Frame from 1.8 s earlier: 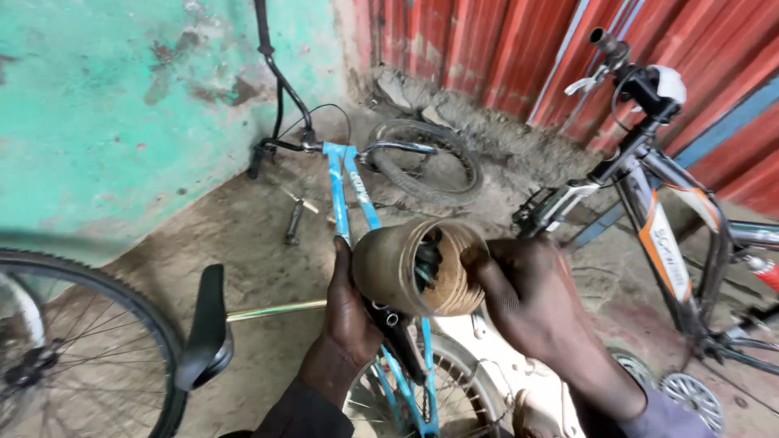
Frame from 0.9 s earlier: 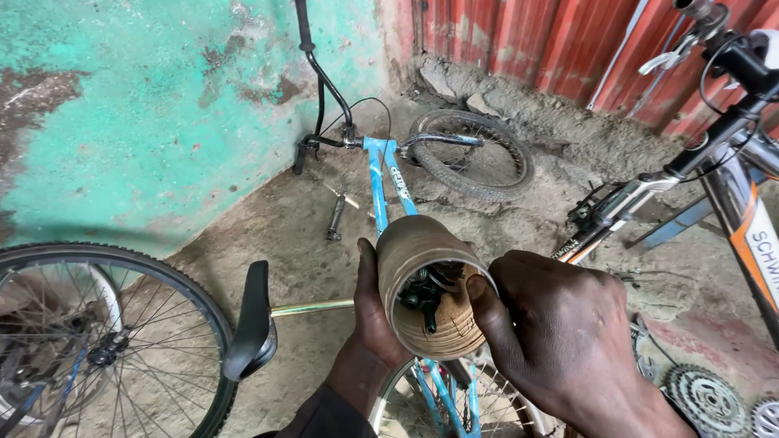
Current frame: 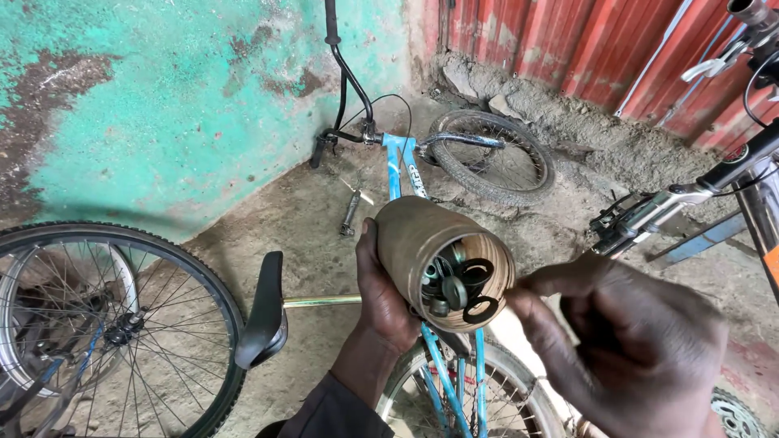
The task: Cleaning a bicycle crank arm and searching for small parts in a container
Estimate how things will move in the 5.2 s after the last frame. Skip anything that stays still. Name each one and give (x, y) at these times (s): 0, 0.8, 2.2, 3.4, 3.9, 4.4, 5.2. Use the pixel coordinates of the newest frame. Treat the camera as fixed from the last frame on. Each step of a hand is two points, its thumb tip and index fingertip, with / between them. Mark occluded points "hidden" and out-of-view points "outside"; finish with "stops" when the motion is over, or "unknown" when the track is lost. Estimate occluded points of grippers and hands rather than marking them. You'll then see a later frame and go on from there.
translucent brown plastic parts jar: (443, 264) (428, 261) (449, 267) (448, 267) (436, 257) (417, 239) (368, 222)
black bicycle crank arm: (455, 343) hidden (460, 335) (464, 343) (461, 340) (457, 329) (422, 306)
metal cotter pin with nut: hidden hidden hidden (510, 265) (514, 266) (503, 276) (453, 299)
left hand: (365, 225)/(424, 216) (363, 240)/(415, 226) (389, 248)/(438, 246) (381, 245)/(445, 235) (368, 242)/(437, 237) (351, 241)/(419, 226) (303, 257)/(378, 248)
right hand: (519, 300)/(530, 301) (508, 374)/(423, 305) (509, 300)/(491, 308) (499, 284)/(524, 263) (510, 285)/(518, 256) (506, 291)/(510, 266) (447, 319)/(450, 309)

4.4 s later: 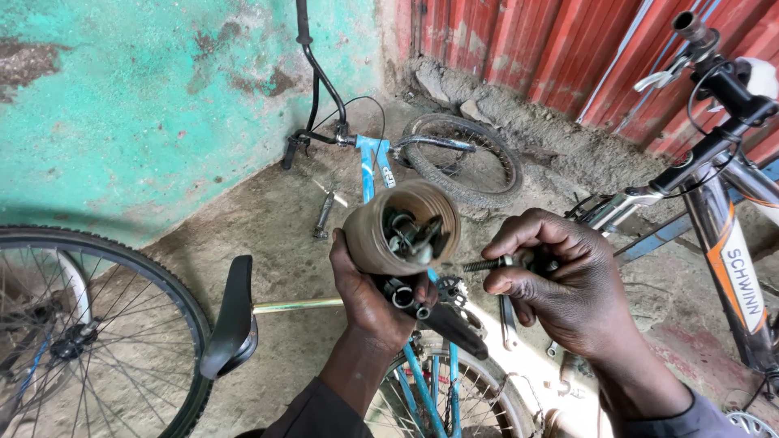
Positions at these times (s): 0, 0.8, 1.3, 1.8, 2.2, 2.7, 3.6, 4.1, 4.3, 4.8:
translucent brown plastic parts jar: (403, 230) (353, 212) (366, 211) (349, 214) (333, 206) (378, 212) (390, 244) (415, 261) stops
black bicycle crank arm: (443, 319) (408, 296) (398, 293) (403, 296) (405, 288) (400, 286) (438, 303) (470, 320) (467, 319) (451, 329)
metal cotter pin with nut: (488, 264) (439, 289) (436, 282) (442, 282) (432, 288) (427, 294) (504, 214) (485, 298) (466, 275) hidden
left hand: (336, 231)/(405, 216) (287, 248)/(364, 239) (288, 250)/(336, 219) (275, 252)/(330, 223) (287, 247)/(356, 216) (302, 248)/(351, 217) (313, 234)/(368, 203) (337, 231)/(389, 206) stops
right hand: (491, 279)/(495, 254) (433, 308)/(436, 299) (443, 297)/(442, 285) (457, 297)/(453, 270) (438, 304)/(436, 287) (427, 308)/(430, 296) (526, 230)/(514, 211) (499, 333)/(483, 301) (478, 315)/(472, 288) (459, 299)/(439, 277)

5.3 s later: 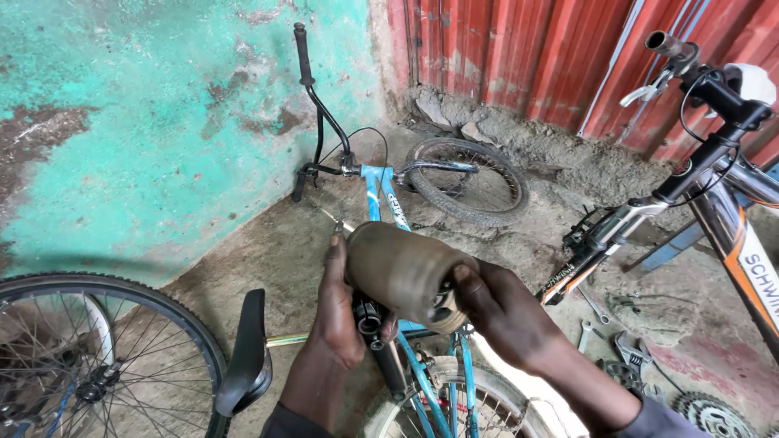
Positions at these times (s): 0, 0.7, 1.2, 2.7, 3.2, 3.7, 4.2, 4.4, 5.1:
translucent brown plastic parts jar: (409, 275) (394, 255) (412, 262) (420, 244) (391, 254) (390, 261) (380, 263) (384, 265) (599, 303)
black bicycle crank arm: (382, 350) (428, 328) hidden (410, 303) (409, 317) (419, 331) (425, 331) (424, 333) (480, 317)
left hand: (333, 237)/(396, 268) (335, 229)/(389, 223) (351, 223)/(388, 215) (356, 212)/(378, 212) (324, 233)/(372, 218) (322, 236)/(366, 222) (316, 242)/(364, 229) (323, 244)/(361, 231) (437, 244)/(473, 253)
right hand: (459, 272)/(448, 308) (431, 314)/(430, 312) (401, 342)/(437, 322) (506, 247)/(468, 261) (489, 247)/(441, 266) (477, 257)/(476, 240) (471, 246)/(457, 241) (470, 250)/(450, 255) (606, 324)/(630, 299)

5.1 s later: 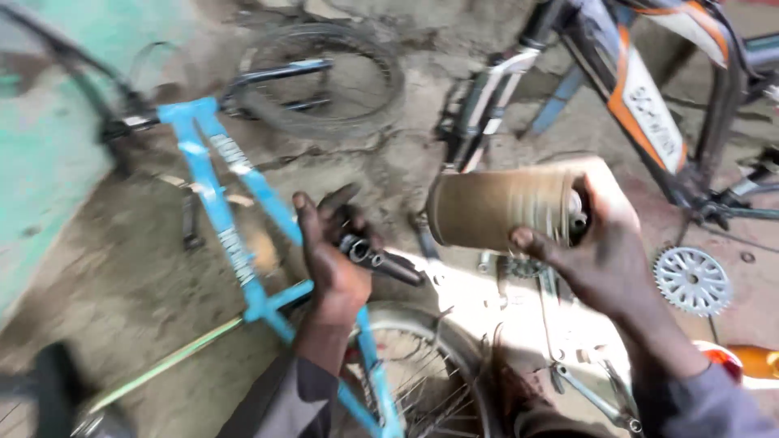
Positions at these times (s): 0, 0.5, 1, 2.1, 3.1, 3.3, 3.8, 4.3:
translucent brown plastic parts jar: (505, 211) (541, 269) (489, 266) (517, 299) (537, 302) (547, 293) (535, 305) (534, 300)
black bicycle crank arm: (386, 263) (443, 266) (467, 238) stops
handful of bolts and metal fittings: hidden hidden hidden (564, 258) (578, 264) (571, 268) (568, 277) (562, 306)
left hand: (294, 203)/(351, 191) (391, 226)/(405, 233) (461, 266)/(450, 250) (523, 322)/(498, 290) (543, 331)/(531, 276) (563, 322)/(554, 278) (546, 330)/(526, 289) (541, 323)/(521, 278)
right hand: (516, 236)/(540, 192) (560, 283)/(582, 263) (534, 269)/(526, 249) (586, 256)/(572, 240) (596, 254)/(575, 241) (591, 256)/(570, 244) (588, 263)/(568, 251) (572, 283)/(560, 290)

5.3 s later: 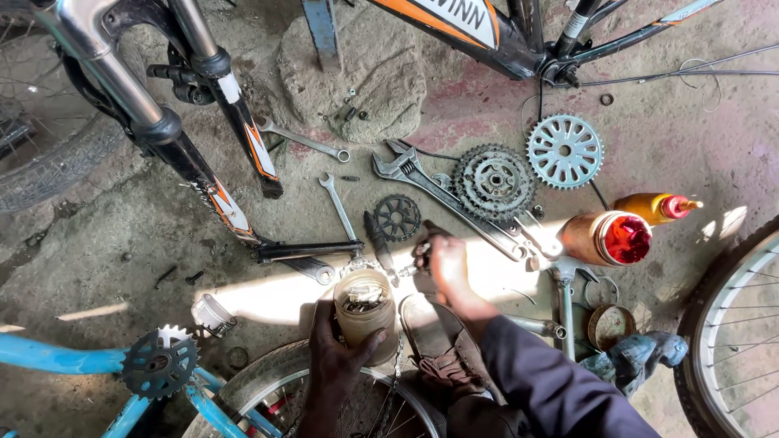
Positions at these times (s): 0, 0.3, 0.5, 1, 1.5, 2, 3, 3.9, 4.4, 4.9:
translucent brown plastic parts jar: (365, 314) (369, 314) (374, 317) (406, 305) (413, 329) (423, 341) (426, 328) (423, 326) (404, 312) (387, 309)
handful of bolts and metal fittings: (422, 253) (412, 247) (420, 245) (442, 241) (459, 239) (459, 239) (459, 239) hidden hidden hidden
handful of silver washers and nuts: hidden hidden hidden hidden hidden (442, 277) (455, 266) (466, 252) (455, 258) (455, 259)
left hand: (385, 335)/(348, 299) (387, 337)/(352, 300) (393, 341)/(357, 298) (424, 330)/(379, 280) (398, 303)/(413, 302) (426, 322)/(426, 308) (432, 351)/(424, 288) (432, 347)/(419, 293) (414, 333)/(394, 285) (399, 328)/(375, 286)
right hand: (434, 241)/(417, 240) (415, 228)/(398, 220) (438, 232)/(437, 227) (447, 253)/(452, 238) (427, 256)/(397, 272) (443, 253)/(425, 256) (465, 243)/(451, 244) (453, 244)/(457, 245) (453, 282)/(457, 258) (470, 270)/(478, 266)

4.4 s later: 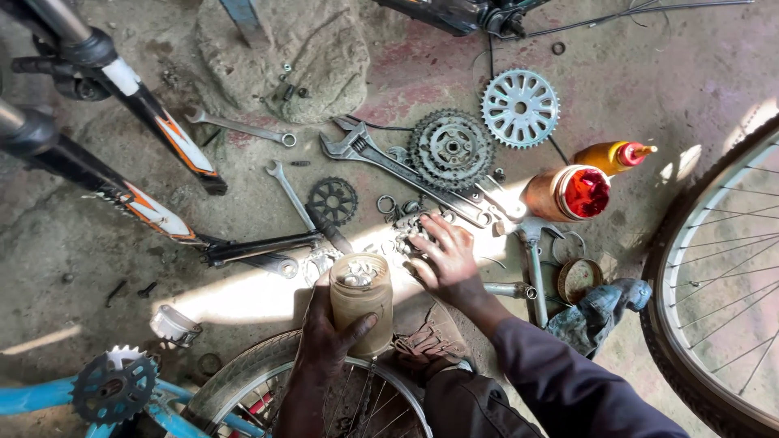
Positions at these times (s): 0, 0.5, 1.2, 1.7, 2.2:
translucent brown plastic parts jar: (362, 302) (344, 301) (347, 304) stops
left hand: (373, 323)/(349, 274) (358, 320)/(329, 278) (361, 323)/(335, 280) stops
right hand: (412, 261)/(413, 236) (427, 247)/(434, 241) (439, 229)/(437, 222) (451, 219)/(449, 215) (456, 211)/(448, 211)

